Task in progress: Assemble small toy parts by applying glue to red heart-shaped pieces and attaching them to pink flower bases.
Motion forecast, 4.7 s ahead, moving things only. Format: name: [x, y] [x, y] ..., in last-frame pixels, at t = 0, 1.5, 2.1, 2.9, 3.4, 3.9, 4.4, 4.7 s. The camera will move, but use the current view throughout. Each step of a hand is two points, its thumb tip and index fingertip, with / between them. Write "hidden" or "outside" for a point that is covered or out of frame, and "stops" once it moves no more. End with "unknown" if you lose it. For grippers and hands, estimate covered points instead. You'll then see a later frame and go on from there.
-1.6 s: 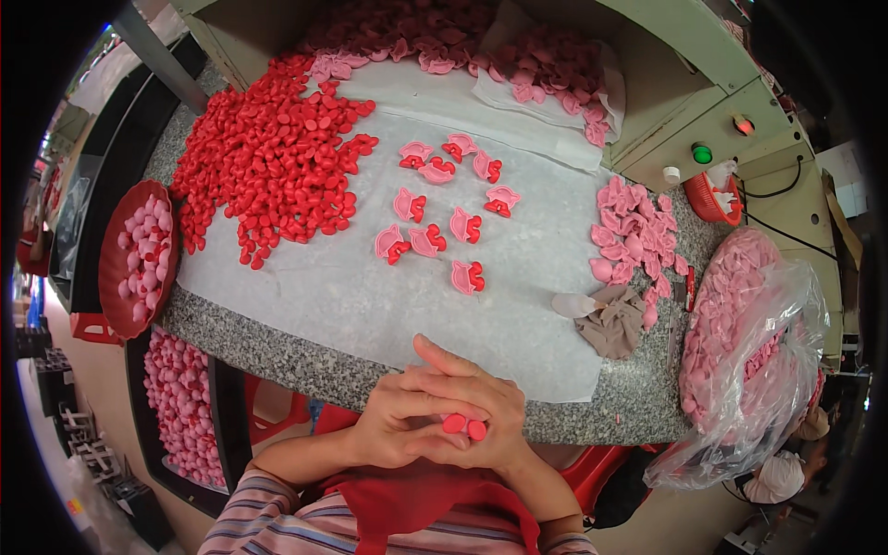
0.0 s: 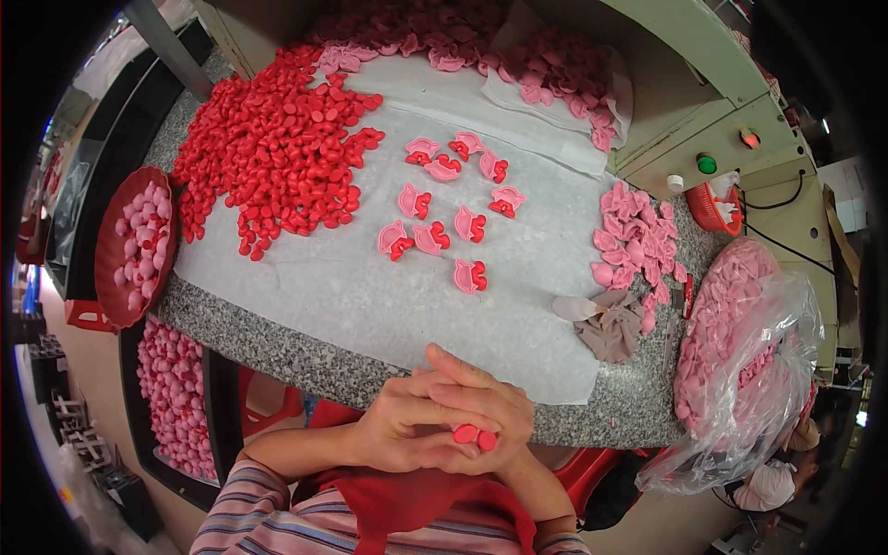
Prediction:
pink round toy with red feet: [475, 436] [466, 419] [467, 429] [475, 438] [476, 437] [477, 438] [478, 418] [468, 394]
left hand: [470, 448]/[485, 427] [462, 443]/[479, 405] [470, 449]/[477, 417] [470, 456]/[493, 428] [472, 454]/[493, 427] unknown
right hand: [411, 444]/[434, 380] [407, 465]/[461, 311] [402, 437]/[429, 372] [415, 444]/[440, 377] [418, 443]/[442, 377] [421, 441]/[442, 378] [440, 443]/[458, 367] [474, 414]/[482, 402]

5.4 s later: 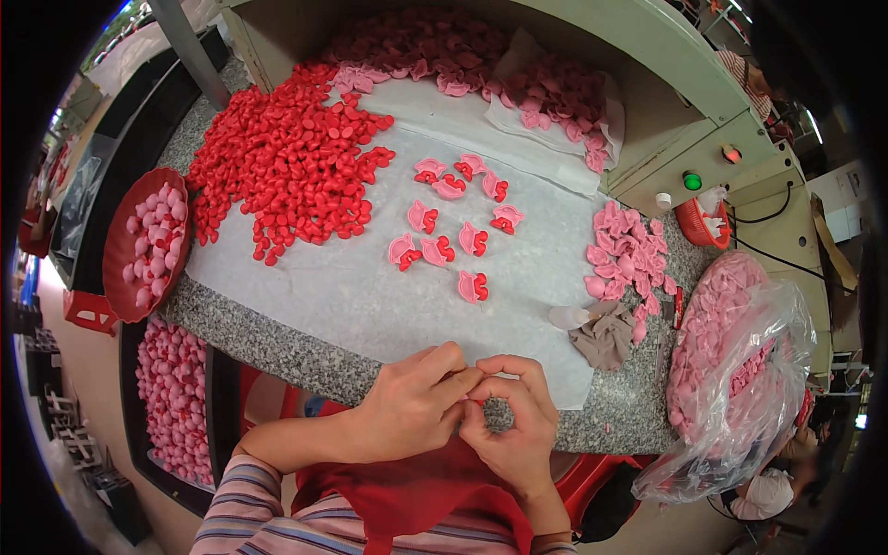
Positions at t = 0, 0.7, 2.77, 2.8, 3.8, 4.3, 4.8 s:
pink round toy with red feet: [470, 397] [473, 392] [482, 406] [482, 407] [474, 418] [472, 411] [473, 410]
left hand: [458, 400]/[477, 375] [466, 395]/[476, 371] [479, 421]/[493, 381] [477, 421]/[493, 381] [464, 420]/[490, 390] [462, 412]/[479, 384] [463, 406]/[458, 388]
right hand: [475, 401]/[482, 389] [483, 388]/[480, 381] [467, 432]/[503, 397] [470, 431]/[502, 398] [486, 419]/[460, 386] [480, 411]/[457, 381] [477, 412]/[458, 376]

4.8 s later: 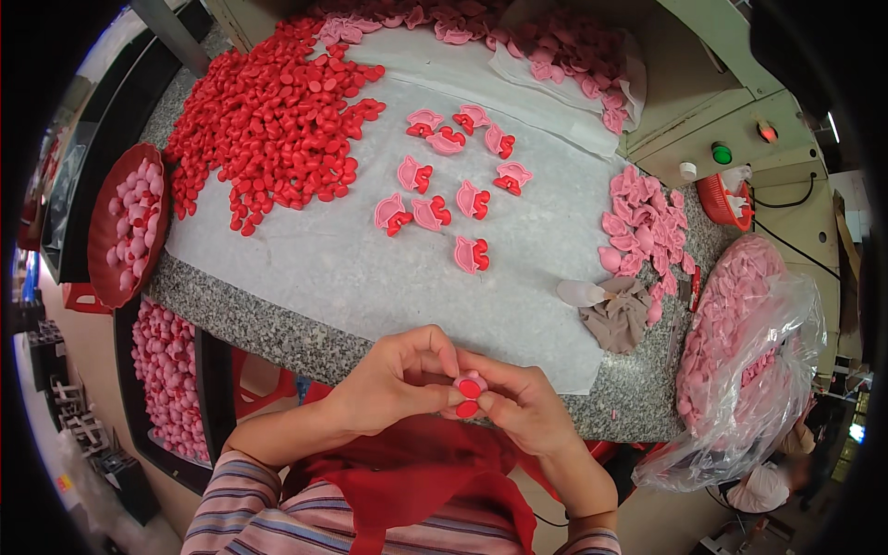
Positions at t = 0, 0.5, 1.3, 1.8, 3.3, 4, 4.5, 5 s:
pink round toy with red feet: [469, 395] [468, 397] [465, 376] [457, 379] [473, 357] [476, 356] [478, 374] [472, 379]
left hand: [457, 392]/[452, 372] [456, 394]/[449, 376] [467, 400]/[473, 345] [473, 403]/[458, 361] [468, 365]/[473, 339] [475, 368]/[481, 331] [474, 404]/[480, 357] [476, 395]/[480, 359]
right hand: [473, 397]/[453, 355] [473, 398]/[449, 355] [491, 363]/[464, 322] [482, 358]/[450, 323] [484, 367]/[490, 335] [499, 356]/[488, 328] [495, 385]/[496, 363] [480, 390]/[487, 375]

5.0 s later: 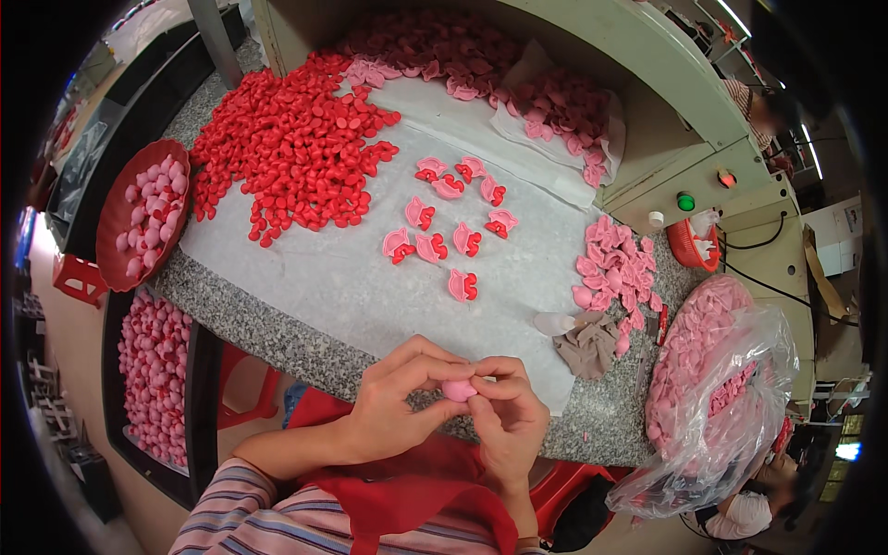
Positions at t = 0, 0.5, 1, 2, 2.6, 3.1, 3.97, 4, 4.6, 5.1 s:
pink round toy with red feet: [459, 388] [461, 390] [462, 375] [455, 375] [453, 377] [455, 375] [453, 378] [453, 378] [451, 384] [445, 358]
left hand: [462, 404]/[468, 369] [462, 401]/[467, 374] [463, 386]/[473, 354] [447, 385]/[461, 348] [448, 395]/[462, 358] [443, 346]/[476, 352] [446, 353]/[475, 354] [447, 354]/[476, 354] [461, 376]/[483, 366] [494, 341]/[513, 306]
right hand: [465, 400]/[473, 384] [466, 399]/[473, 389] [479, 385]/[481, 361] [456, 395]/[474, 372] [454, 398]/[465, 385] [468, 397]/[479, 376] [473, 390]/[474, 374] [472, 390]/[473, 374] [475, 394]/[480, 387] [588, 351]/[596, 343]

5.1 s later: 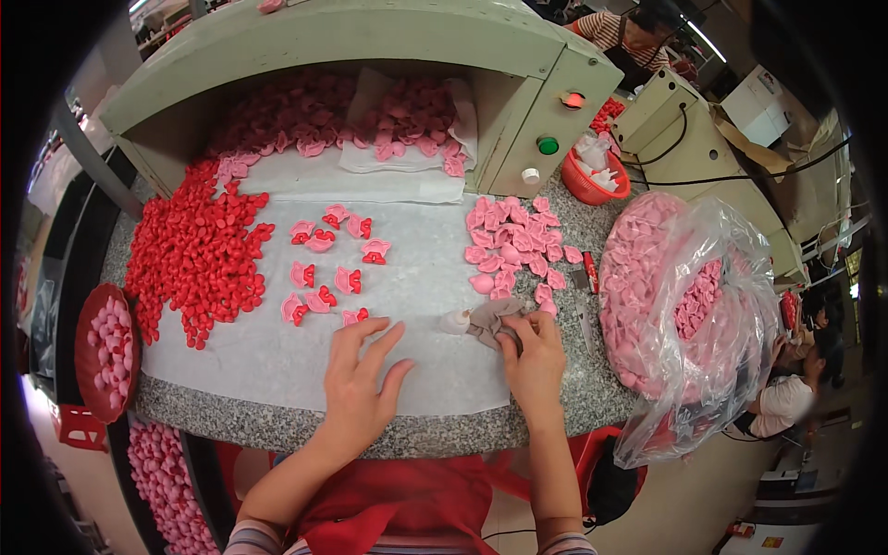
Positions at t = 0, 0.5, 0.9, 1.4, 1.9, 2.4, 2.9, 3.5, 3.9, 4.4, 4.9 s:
pink round toy with red feet: [363, 391] [349, 370] stops
small translucent glue bottle: [455, 322] [418, 379] [387, 427] [423, 505] [442, 512] [473, 502] [494, 491] [498, 492] [491, 494] [497, 494] [486, 494]
grey-brown cloth rag: [497, 322] [472, 349] [469, 296] [456, 299] stops
thin metal blade: hidden [585, 331] [585, 331] [597, 301] [587, 336] [574, 374] [571, 411] [497, 453] [497, 449] [497, 450] [496, 435]
left hand: [401, 360]/[396, 323] [463, 357]/[471, 346] [404, 396]/[414, 396] [441, 489]/[454, 498] [462, 482]/[477, 490] [486, 467]/[503, 470] [497, 453]/[513, 458] [495, 454]/[508, 457] [497, 452]/[507, 462] [496, 454]/[506, 457] [495, 453]/[503, 455]
right hand: [512, 331]/[516, 320] [495, 342]/[501, 334] [488, 309]/[498, 296] [584, 313]/[590, 301] [580, 323]/[581, 302] [585, 390]/[584, 380] [572, 437]/[580, 413] [532, 461]/[524, 446] [528, 463]/[522, 441] [531, 463]/[521, 445] [535, 453]/[525, 433]

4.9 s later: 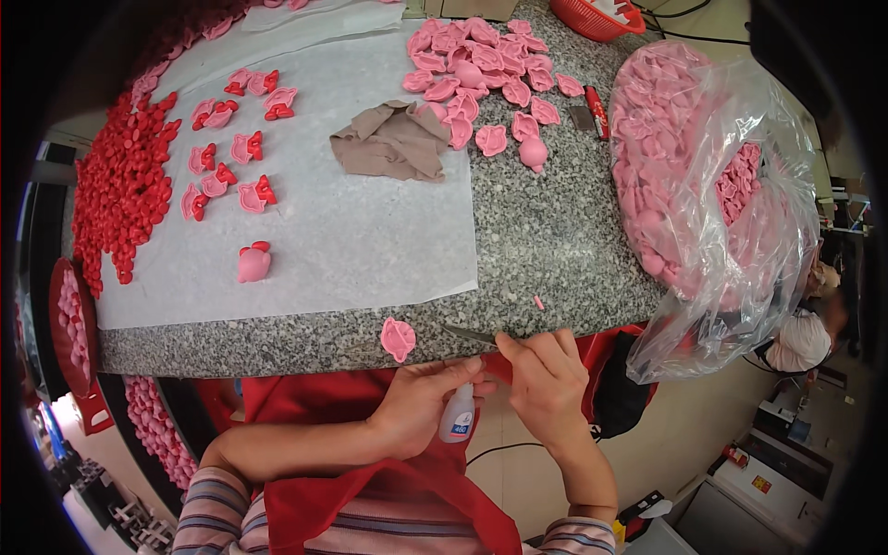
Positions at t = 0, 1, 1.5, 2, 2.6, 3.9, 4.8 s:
small translucent glue bottle: [458, 415] [458, 414] [461, 413] [464, 416] [460, 415] [463, 415] [415, 396]
thin metal blade: [472, 334] [474, 336] [483, 332] [470, 353] [464, 353] [475, 333] hidden
left hand: [469, 361]/[482, 362] [474, 363]/[482, 361] [475, 365]/[483, 367] [468, 359]/[484, 361] [473, 363]/[483, 361] [471, 363]/[482, 357] [428, 362]/[431, 352]
right hand: [525, 362]/[510, 334] [523, 360]/[510, 335] [532, 359]/[516, 341] [515, 371]/[502, 346] [513, 369]/[497, 345] [519, 357]/[509, 331] [440, 363]/[443, 340]

